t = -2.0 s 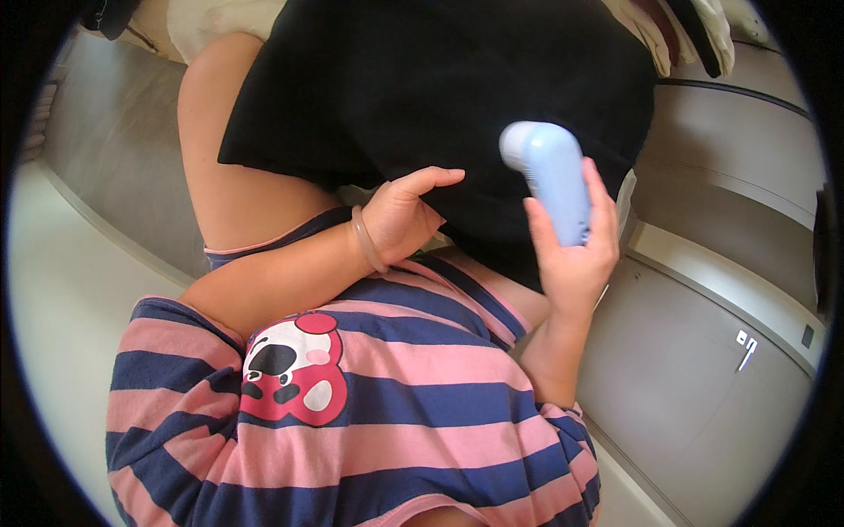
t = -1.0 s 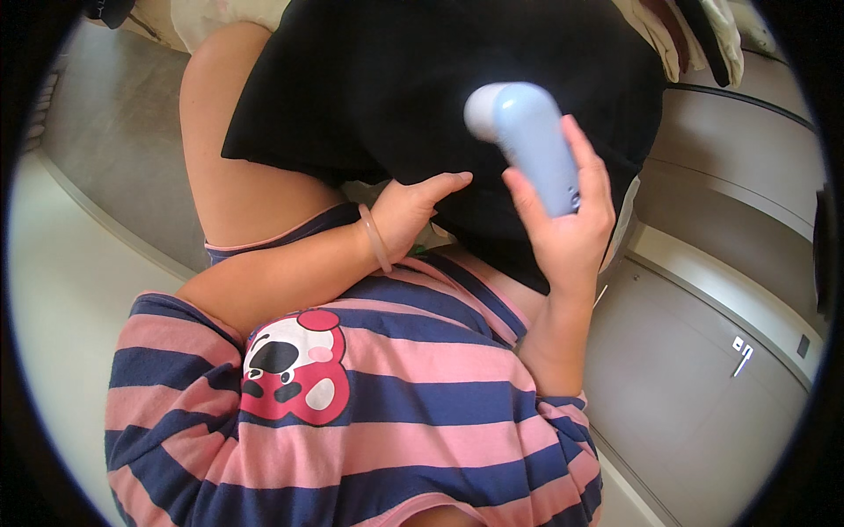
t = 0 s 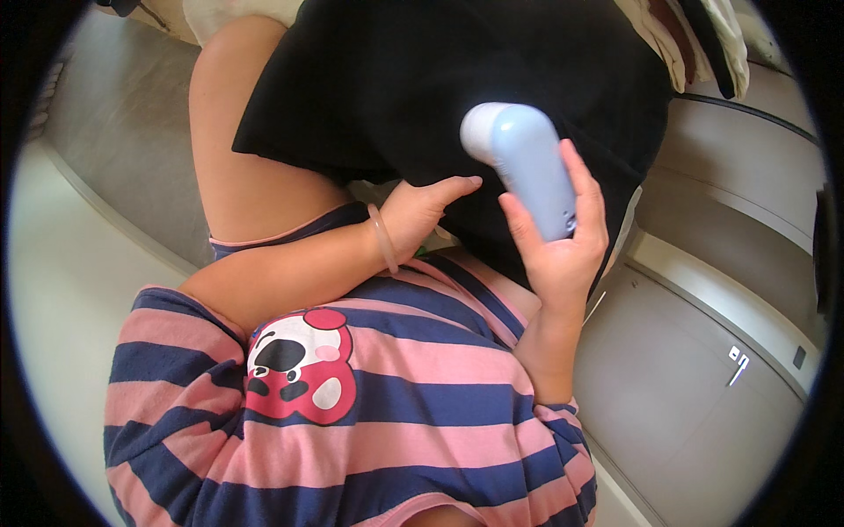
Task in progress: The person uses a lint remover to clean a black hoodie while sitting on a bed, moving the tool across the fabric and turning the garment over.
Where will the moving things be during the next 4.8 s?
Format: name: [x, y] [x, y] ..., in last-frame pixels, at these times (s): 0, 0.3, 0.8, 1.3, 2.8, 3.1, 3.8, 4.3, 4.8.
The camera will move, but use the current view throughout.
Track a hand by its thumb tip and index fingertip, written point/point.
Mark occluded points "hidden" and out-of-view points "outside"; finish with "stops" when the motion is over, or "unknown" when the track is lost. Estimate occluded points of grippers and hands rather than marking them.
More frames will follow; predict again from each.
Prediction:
light blue lint remover: [527, 162] [530, 186] [520, 190] [522, 159] [558, 97] [591, 162] [551, 89] [508, 75] [520, 54]
black hoodie: [455, 86] [446, 100] [449, 97] [458, 81] [459, 95] [461, 95] [453, 91] [447, 105] [452, 101]
left hand: [475, 175]/[482, 170] [466, 196]/[474, 188] [465, 190]/[474, 184] [471, 173]/[473, 172] [471, 184]/[475, 186] [475, 188]/[477, 187] [473, 192]/[473, 184] [474, 205]/[476, 199] [484, 210]/[485, 196]
right hand: [506, 197]/[563, 145] [507, 220]/[565, 169] [500, 229]/[553, 174] [498, 198]/[556, 144] [531, 125]/[590, 88] [572, 182]/[622, 154] [524, 116]/[581, 79] [483, 105]/[544, 51] [496, 81]/[552, 34]

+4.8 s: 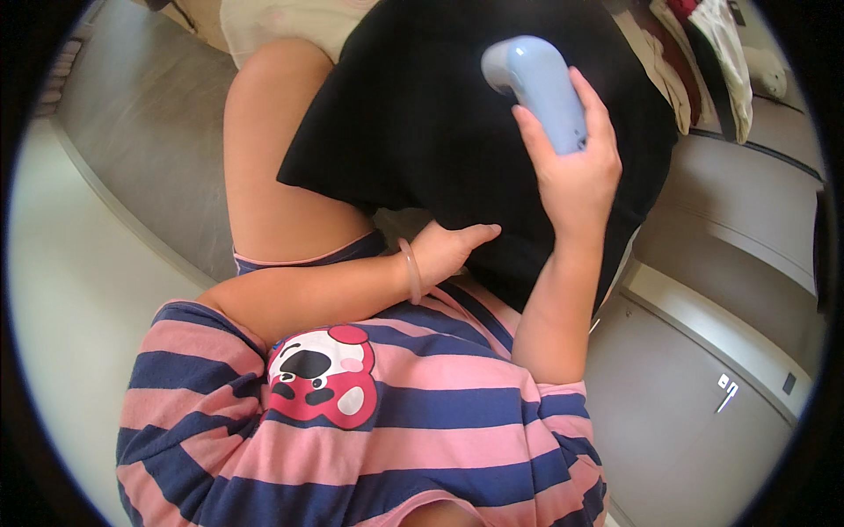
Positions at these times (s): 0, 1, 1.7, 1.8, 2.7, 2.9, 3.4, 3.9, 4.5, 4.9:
light blue lint remover: [543, 90] [505, 77] [496, 86] [532, 106] [501, 256] [555, 255] [571, 218] [578, 224] [553, 236] [560, 248]
black hoodie: [475, 125] [464, 123] [455, 123] [455, 121] [491, 133] [499, 132] [491, 126] stops
left hand: [496, 228]/[497, 216] [503, 225]/[507, 202] [498, 224]/[503, 201] [499, 227]/[503, 209] [464, 236]/[468, 228] [464, 238]/[469, 220] [458, 236]/[460, 217] [470, 243]/[470, 233] [479, 245]/[480, 238] [475, 247]/[475, 238]
right hand: [520, 112]/[573, 74] [481, 110]/[529, 51] [481, 122]/[523, 55] [509, 137]/[558, 82] [484, 282]/[534, 250] [534, 277]/[589, 255] [548, 239]/[600, 213] [555, 242]/[606, 219] [535, 263]/[581, 225] [539, 277]/[592, 239]

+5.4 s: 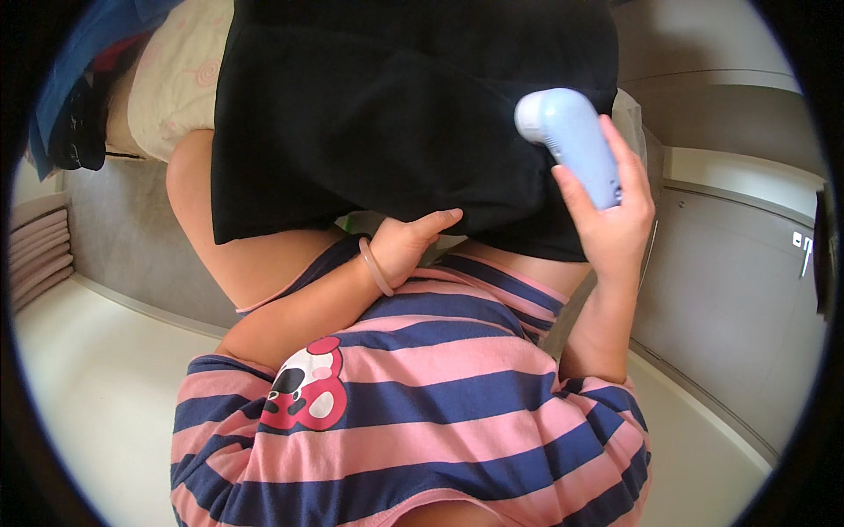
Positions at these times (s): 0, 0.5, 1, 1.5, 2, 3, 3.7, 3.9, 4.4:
light blue lint remover: [575, 140] [530, 119] [418, 56] [341, 117] [588, 135] [588, 151] [469, 125] [536, 137] [597, 153]
black hoodie: [415, 92] [414, 90] [388, 105] [420, 64] [416, 91] [428, 80] [400, 69] [408, 73] [411, 67]
left hand: [456, 208]/[457, 199] [460, 215]/[461, 199] [463, 222]/[462, 213] [438, 195]/[453, 193] [448, 212]/[452, 201] [218, 89]/[257, 59] [298, 154]/[288, 93] [329, 153]/[316, 100] [359, 133]/[351, 130]
right hand: [561, 169]/[603, 120] [519, 148]/[557, 94] [415, 93]/[431, 24] [356, 160]/[360, 74] [580, 153]/[618, 122] [581, 172]/[624, 146] [466, 165]/[507, 98] [529, 169]/[568, 121] [597, 180]/[625, 149]

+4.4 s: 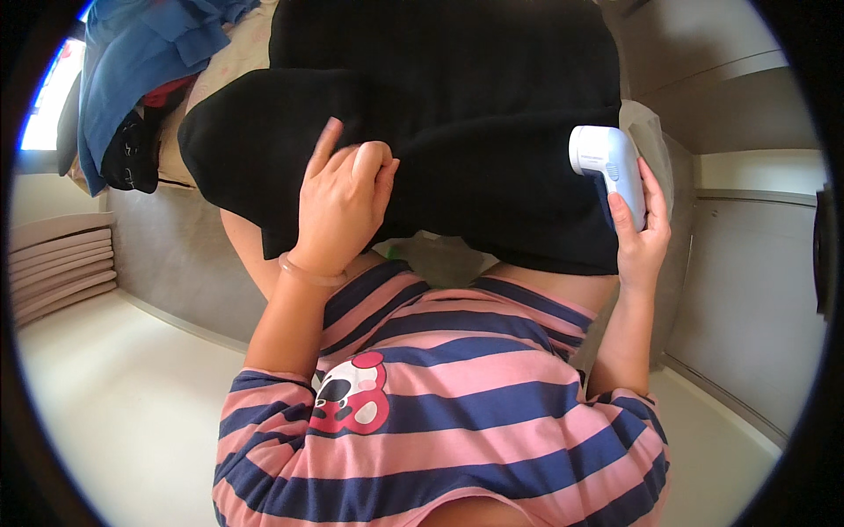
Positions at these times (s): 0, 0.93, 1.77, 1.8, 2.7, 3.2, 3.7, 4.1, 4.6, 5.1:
light blue lint remover: [615, 169] [534, 206] [458, 224] [453, 224] [224, 29] [220, 38] stops
black hoodie: [442, 112] [442, 112] [442, 112] [442, 112] [442, 112] [442, 112] [427, 100] [426, 98] stops
left hand: [390, 166]/[383, 164] [470, 252]/[470, 195] [480, 255]/[479, 206] [481, 254]/[478, 200] [240, 34]/[206, 28] [157, 156]/[176, 163] [373, 225]/[390, 203] [364, 215]/[338, 173] [335, 198]/[315, 160] [311, 188]/[307, 164]
right hand: [612, 193]/[638, 160] [574, 201]/[524, 194] [493, 234]/[461, 188] [493, 236]/[460, 184] [499, 137]/[507, 104] [496, 131]/[503, 98] [423, 141]/[423, 128] [439, 127]/[435, 121] [430, 132]/[428, 123] [408, 152]/[399, 120]

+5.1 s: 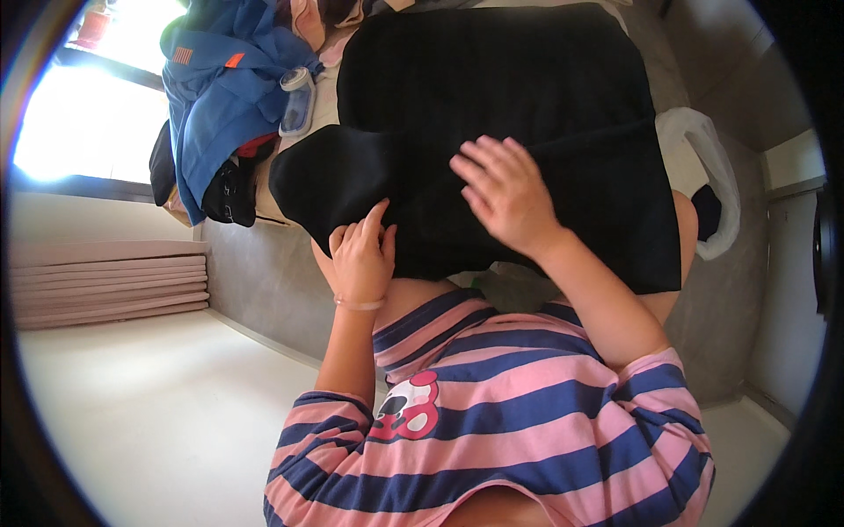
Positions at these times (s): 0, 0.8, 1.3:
left hand: [391, 224]/[386, 204] [307, 184]/[298, 176] [482, 299]/[498, 246]
right hand: [469, 190]/[457, 163] [432, 250]/[403, 223] [631, 156]/[577, 135]

